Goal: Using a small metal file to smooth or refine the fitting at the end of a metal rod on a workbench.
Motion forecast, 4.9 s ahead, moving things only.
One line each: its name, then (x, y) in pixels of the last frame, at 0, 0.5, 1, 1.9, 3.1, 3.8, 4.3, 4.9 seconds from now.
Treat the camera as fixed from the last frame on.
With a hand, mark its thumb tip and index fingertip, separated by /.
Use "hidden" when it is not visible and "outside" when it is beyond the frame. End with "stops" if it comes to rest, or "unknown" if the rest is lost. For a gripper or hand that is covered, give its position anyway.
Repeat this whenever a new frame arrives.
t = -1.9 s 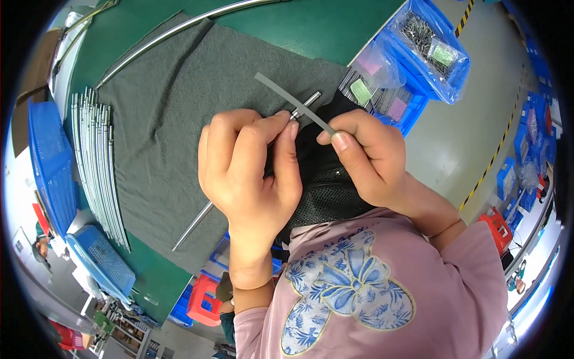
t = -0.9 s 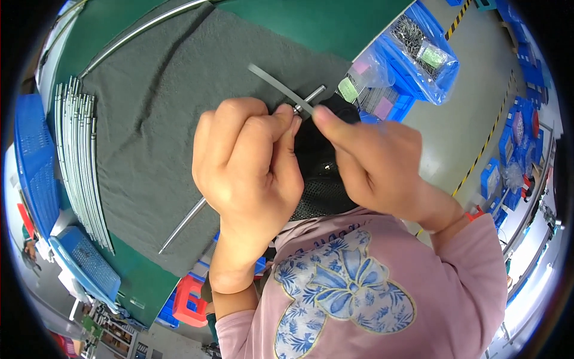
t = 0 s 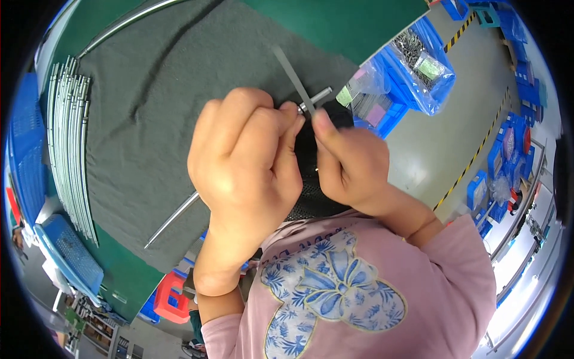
small flat metal file: (300, 88) (291, 78) (293, 79) (300, 90) (268, 80) hidden hidden hidden
metal rod with end fittings: (230, 163) (228, 160) (227, 162) (228, 163) (213, 140) hidden hidden (235, 93)
left hand: (290, 117)/(284, 121) (286, 115)/(282, 116) (286, 114)/(281, 121) (290, 112)/(282, 121) (244, 95)/(233, 103) (251, 77)/(222, 79) (247, 73)/(221, 81) (246, 96)/(219, 96)
right hand: (323, 141)/(312, 115) (315, 128)/(304, 106) (310, 124)/(304, 97) (332, 138)/(316, 111) (270, 121)/(264, 100) (249, 91)/(244, 68) (253, 88)/(241, 71) (248, 113)/(239, 89)

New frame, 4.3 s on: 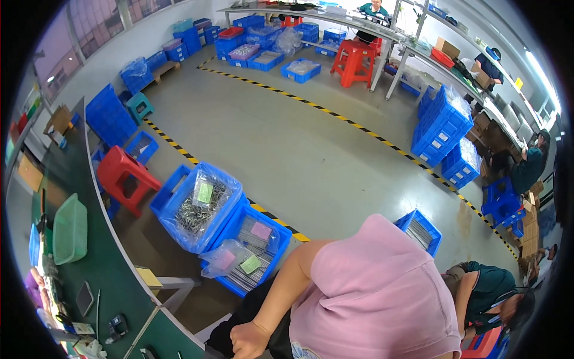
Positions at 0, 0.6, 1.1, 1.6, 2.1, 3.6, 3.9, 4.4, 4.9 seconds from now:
small flat metal file: hidden hidden outside (231, 355) outside outside outside (198, 351) (172, 337)
right hand: outside outside (253, 340)/(230, 358) (254, 336)/(235, 351) (256, 337)/(235, 354) (249, 344)/outside (254, 342)/(236, 357) (175, 322)/(156, 326) (220, 342)/(211, 345)

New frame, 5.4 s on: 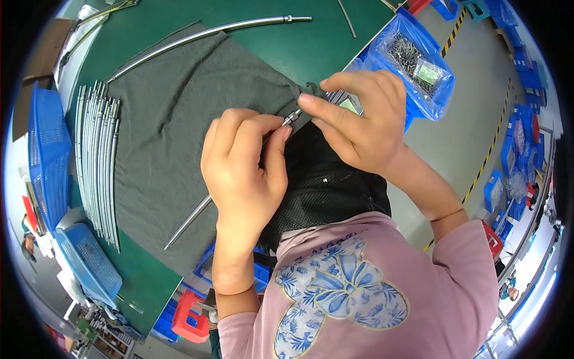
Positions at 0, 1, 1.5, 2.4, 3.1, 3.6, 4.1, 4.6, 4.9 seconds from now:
metal rod with end fittings: (235, 170) (242, 167) (236, 168) (278, 145) (281, 144) (282, 148) (287, 141) (284, 145) (232, 206)
left hand: (280, 129)/(275, 127) (278, 140)/(271, 136) (280, 138)/(273, 136) (279, 186)/(294, 149) (280, 185)/(296, 147) (277, 176)/(297, 145) (280, 170)/(308, 151) (271, 174)/(305, 151) (213, 220)/(243, 185)
right hand: (318, 112)/(308, 103) (311, 115)/(319, 107) (311, 116)/(319, 108) (413, 86)/(405, 86) (423, 94)/(418, 84) (420, 102)/(419, 91) (417, 91)/(411, 78) (418, 93)/(413, 79) (396, 120)/(400, 108)

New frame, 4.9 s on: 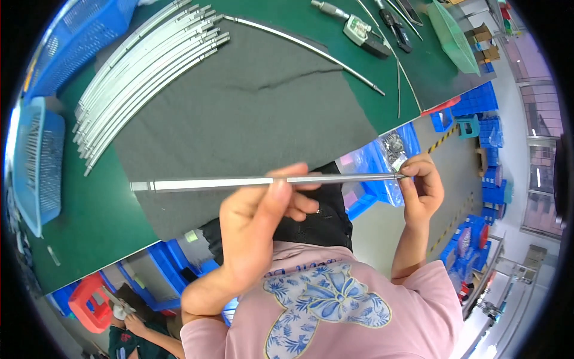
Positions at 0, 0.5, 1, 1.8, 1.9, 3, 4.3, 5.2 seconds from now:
small flat metal file: (399, 90) (399, 90) (399, 90) (378, 136) (377, 136) (367, 139) (361, 131) (355, 141)
metal rod with end fittings: (283, 181) (320, 38) (326, 37) stops
metal rod with end fittings: hidden hidden hidden (289, 161) (288, 160) (296, 153) stops
left hand: (280, 179)/(303, 169) (303, 25)/(311, 45) (171, 74)/(167, 74) (304, 159)/(326, 141) (304, 157)/(325, 139) (327, 148)/(341, 136) (332, 150)/(342, 144) (331, 150)/(342, 144)
right hand: (401, 177)/(407, 170) (392, 83)/(393, 80) (394, 104)/(400, 102) (376, 152)/(376, 151) (373, 154)/(373, 153) (352, 180)/(357, 162) (353, 188)/(353, 159) (337, 177)/(344, 158)

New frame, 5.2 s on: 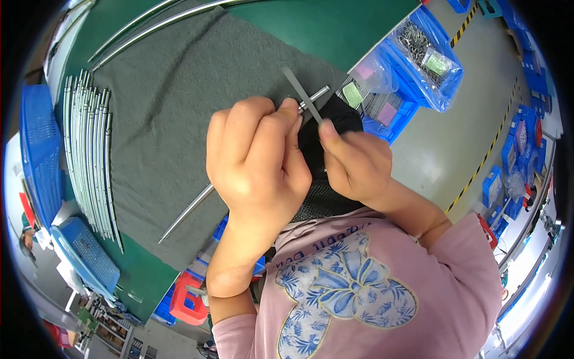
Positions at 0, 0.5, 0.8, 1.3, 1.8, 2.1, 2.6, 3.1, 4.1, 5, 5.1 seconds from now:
small flat metal file: (306, 99) (298, 81) (309, 97) (297, 84) (292, 80) (293, 77) (284, 68) (314, 105) hidden (351, 52) (351, 51)
right hand: (324, 136)/(312, 119) (324, 132)/(314, 112) (333, 138)/(321, 121) (352, 145)/(326, 118) (341, 139)/(320, 114) (326, 133)/(310, 112) (322, 124)/(309, 103) (349, 147)/(330, 124) (356, 128)/(356, 111) (316, 95)/(332, 91) (318, 98)/(330, 93)

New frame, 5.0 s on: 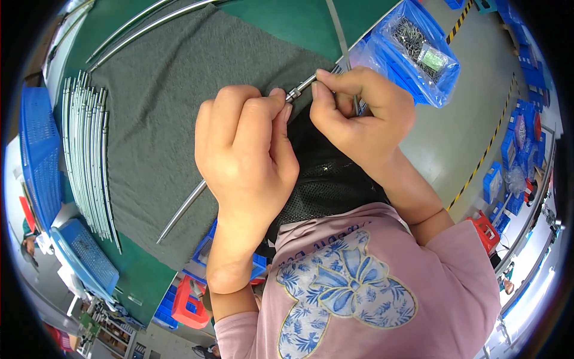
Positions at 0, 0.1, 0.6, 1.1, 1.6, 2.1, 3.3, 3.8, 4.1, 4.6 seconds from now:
small flat metal file: (342, 43) (341, 42) (331, 38) (312, 59) (295, 80) (277, 87) (374, 32) (353, 47) (292, 52) (312, 44)
metal rod with end fittings: (233, 154) (233, 154) (239, 162) (222, 169) (224, 156) (223, 157) (221, 160) (218, 160) (214, 162) (216, 157)
dark grey cloth: (188, 115) (188, 115) (188, 115) (188, 115) (188, 115) (188, 115) (188, 115) (178, 126) stops
left hand: (277, 105)/(277, 103) (277, 106)/(277, 105) (276, 127)/(277, 118) (251, 136)/(249, 128) (270, 114)/(270, 108) (269, 117)/(272, 107) (266, 116)/(266, 107) (264, 111)/(264, 107) stops
right hand: (308, 88)/(324, 82) (311, 90)/(322, 84) (305, 116)/(305, 90) (322, 118)/(302, 100) (340, 134)/(321, 91) (328, 141)/(305, 110) (354, 99)/(345, 72) (292, 99)/(303, 87) (301, 107)/(293, 94) (322, 95)/(320, 85)

